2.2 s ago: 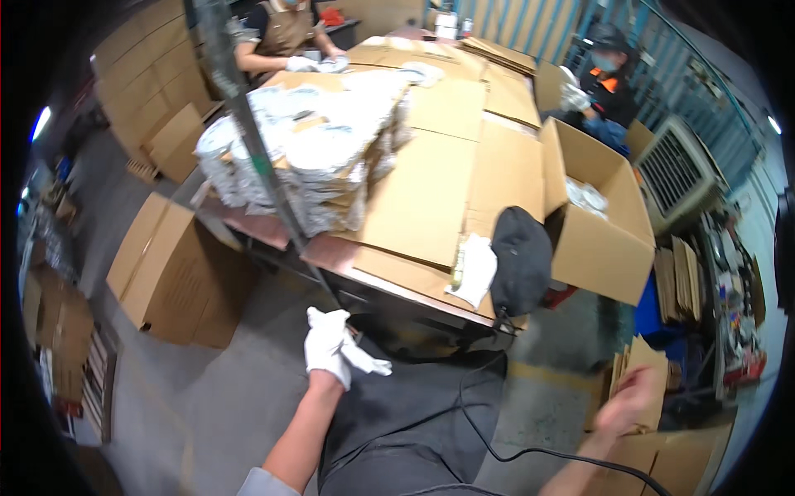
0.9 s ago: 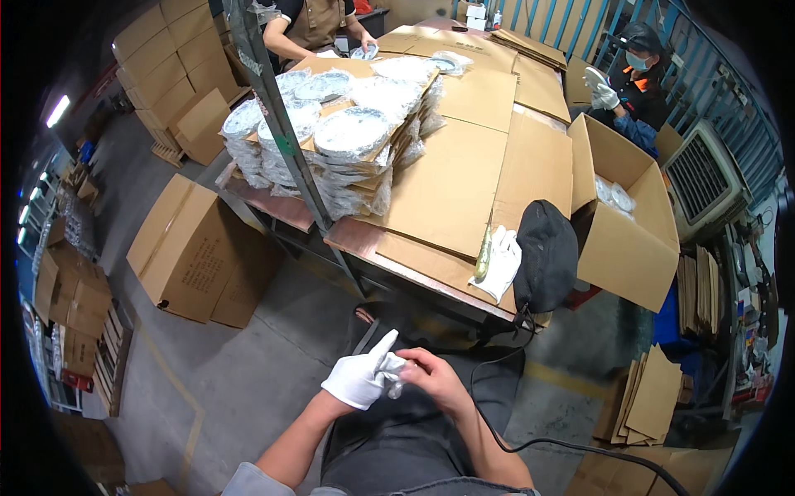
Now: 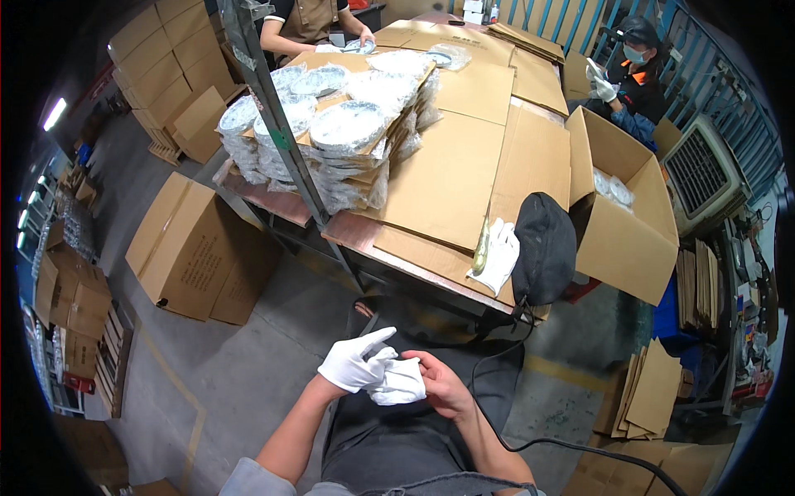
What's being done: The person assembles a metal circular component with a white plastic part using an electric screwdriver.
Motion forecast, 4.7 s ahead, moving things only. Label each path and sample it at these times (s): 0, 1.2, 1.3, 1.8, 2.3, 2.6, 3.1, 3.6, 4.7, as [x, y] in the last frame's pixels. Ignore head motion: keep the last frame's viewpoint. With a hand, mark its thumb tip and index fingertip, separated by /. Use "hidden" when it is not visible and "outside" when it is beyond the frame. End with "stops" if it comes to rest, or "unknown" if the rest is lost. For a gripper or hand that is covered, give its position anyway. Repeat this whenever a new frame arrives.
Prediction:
left hand: [380, 356]/[389, 332] [387, 362]/[384, 364] [389, 384]/[384, 386] [435, 402]/[425, 407] [468, 412]/[457, 412] [454, 403]/[449, 404] [411, 349]/[418, 353] [382, 318]/[393, 327] [397, 374]/[395, 366]
right hand: [410, 374]/[401, 361] [406, 393]/[403, 382] [406, 388]/[405, 379] [442, 364]/[441, 349] [421, 365]/[412, 341] [433, 368]/[414, 348] [408, 410]/[389, 400] [429, 366]/[412, 361] [410, 376]/[415, 370]

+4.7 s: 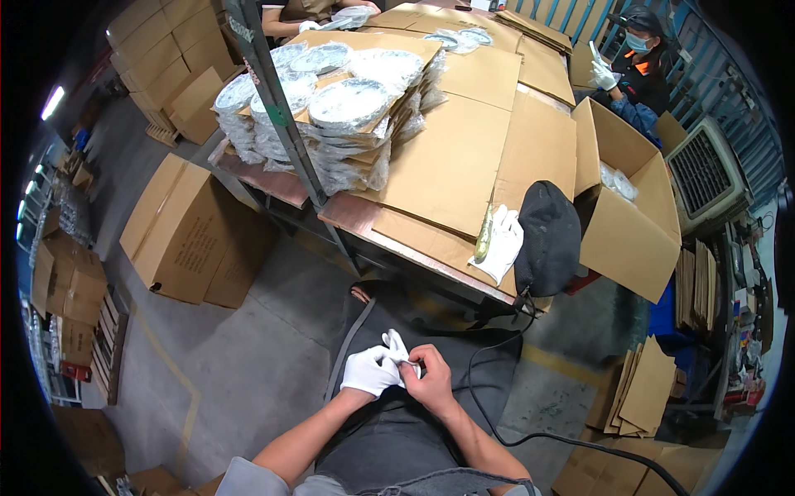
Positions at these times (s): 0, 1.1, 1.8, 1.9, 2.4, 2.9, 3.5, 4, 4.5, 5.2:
left hand: [393, 362]/[391, 354] [415, 355]/[413, 355] [420, 375]/[416, 377] [433, 377]/[424, 380] [447, 388]/[427, 393] [452, 396]/[436, 396] [434, 392]/[421, 396] [417, 380]/[416, 382] [423, 344]/[414, 339] [424, 337]/[424, 330]
right hand: [407, 364]/[412, 358] [427, 338]/[425, 326] [410, 319]/[393, 312] [417, 312]/[400, 304] [431, 312]/[386, 338] [423, 333]/[405, 311] [416, 312]/[395, 289] [418, 299]/[398, 277] [389, 349]/[390, 332] [398, 352]/[394, 332]

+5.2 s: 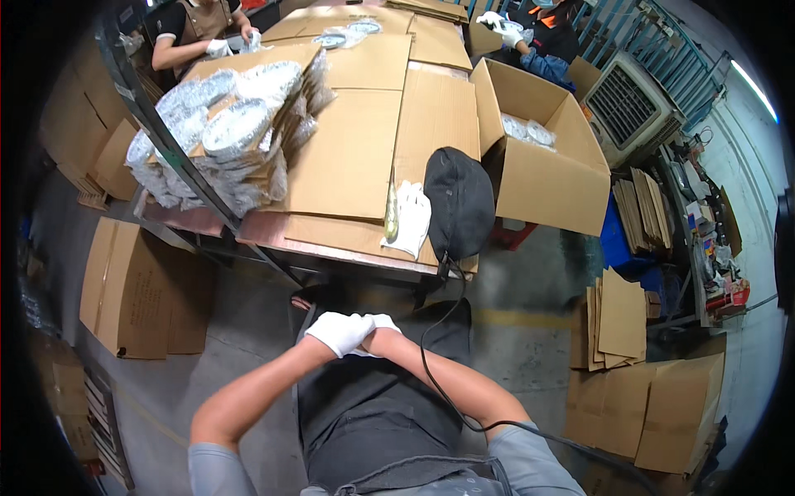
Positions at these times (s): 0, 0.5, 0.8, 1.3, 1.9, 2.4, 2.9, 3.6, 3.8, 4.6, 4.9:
left hand: [364, 331]/[363, 324] [362, 338]/[364, 334] [369, 322]/[367, 296] [374, 350]/[373, 341] [319, 332]/[316, 341] [300, 321]/[315, 332] [331, 330]/[335, 336] [353, 351]/[345, 356] [368, 368]/[357, 368] [351, 362]/[344, 349] [360, 361]/[357, 351]
right hand: [348, 352]/[340, 334] [334, 336]/[331, 323] [334, 321]/[334, 298] [315, 329]/[304, 299] [315, 354]/[307, 320] [315, 338]/[315, 313] [319, 329]/[320, 309] [345, 315]/[342, 292] [347, 307]/[347, 286] [317, 337]/[321, 295] [323, 333]/[324, 293]

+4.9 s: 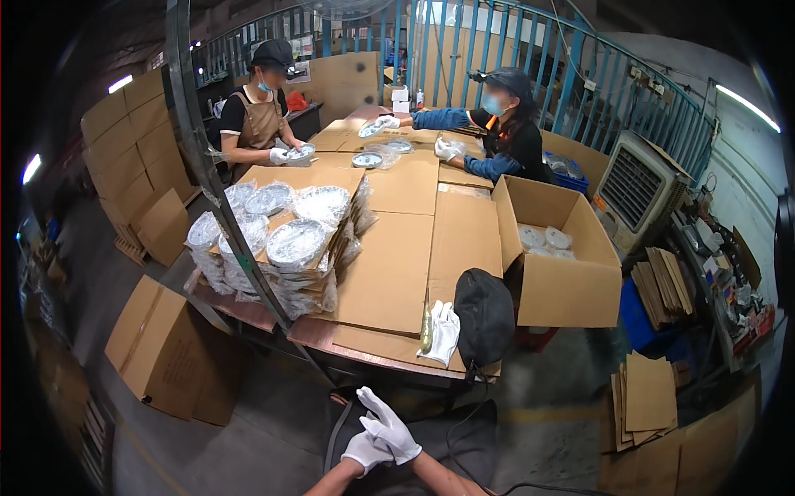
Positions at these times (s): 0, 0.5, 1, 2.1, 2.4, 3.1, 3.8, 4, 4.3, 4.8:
left hand: [393, 450]/[390, 442] [367, 428]/[366, 433] [365, 421]/[362, 436] [390, 431]/[396, 433] [404, 445]/[397, 443] [408, 450]/[402, 451] [381, 419]/[376, 424] [371, 409]/[369, 407] [383, 434]/[379, 430] [381, 418]/[379, 413]
right hand: [363, 422]/[366, 389] [374, 423]/[370, 396] [396, 412]/[380, 396] [392, 400]/[381, 388] [397, 396]/[379, 403] [397, 381]/[386, 366] [372, 386]/[369, 378] [371, 398]/[369, 391] [376, 405]/[372, 399] [372, 398]/[372, 394]

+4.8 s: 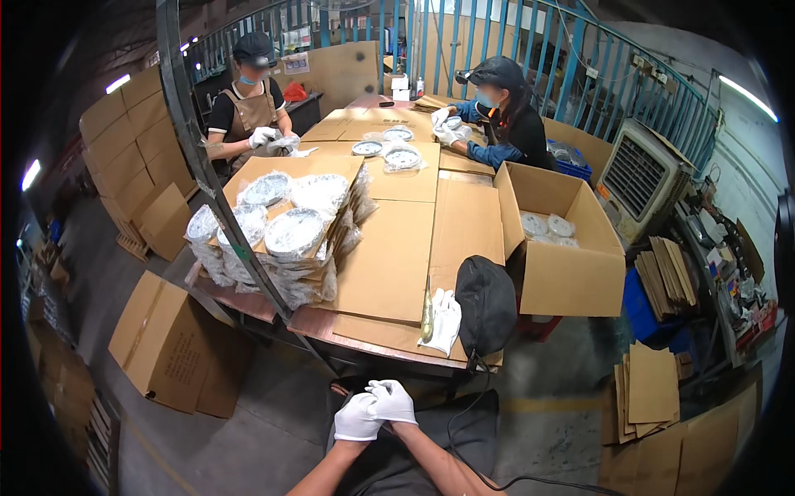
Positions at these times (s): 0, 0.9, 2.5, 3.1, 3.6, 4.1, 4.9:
left hand: [383, 408]/[381, 402] [396, 421]/[393, 424] [450, 324]/[443, 310] [441, 332]/[436, 320] [331, 397]/[329, 390] [354, 410]/[344, 411] [332, 397]/[330, 403]
right hand: [374, 387]/[374, 383] [381, 391]/[391, 373] [497, 451]/[488, 453] [490, 458]/[484, 459] [480, 428]/[481, 443] [474, 418]/[479, 415] [471, 452]/[471, 440]

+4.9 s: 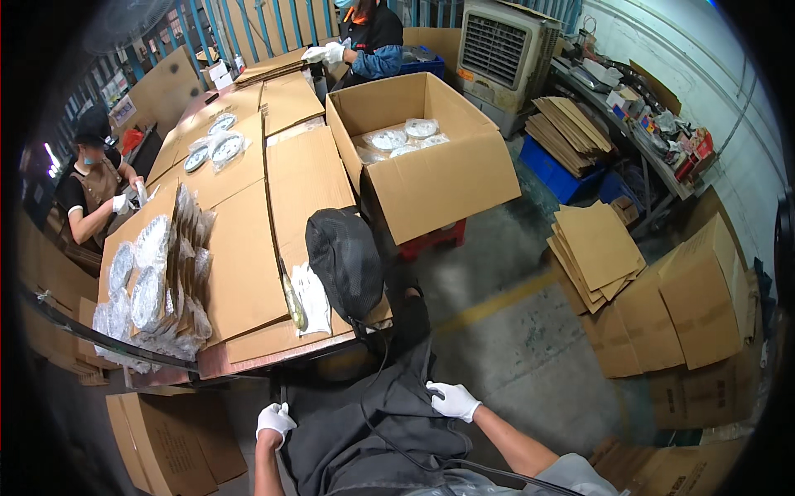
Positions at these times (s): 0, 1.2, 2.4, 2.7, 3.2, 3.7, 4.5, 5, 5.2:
green-handled scraper tool: [294, 301] [300, 299] [302, 317] [312, 317] [313, 376] [312, 313] [307, 367] [310, 317] [308, 315]
round metal plate: [148, 299] [148, 299] [230, 337] [243, 347] [243, 336] [257, 337] [245, 337] stops
clear plastic bag: [148, 303] [148, 303] [228, 334] [243, 347] [252, 345] [268, 351] [250, 368] [255, 361] [242, 361]
left hand: [282, 411]/[283, 419] [186, 353]/[176, 335] [304, 372]/[295, 370] [254, 362]/[240, 362] [274, 357]/[278, 347] [275, 352]/[286, 347] [262, 353]/[259, 339] [254, 352]/[242, 339] [242, 357]/[227, 345]
right hand: [431, 399]/[427, 385] [310, 313]/[306, 276] [295, 339]/[306, 345] [302, 340]/[304, 333] [308, 392]/[314, 386] [301, 332]/[310, 327] [307, 388]/[309, 379] [303, 334]/[308, 331] [301, 331]/[305, 327]

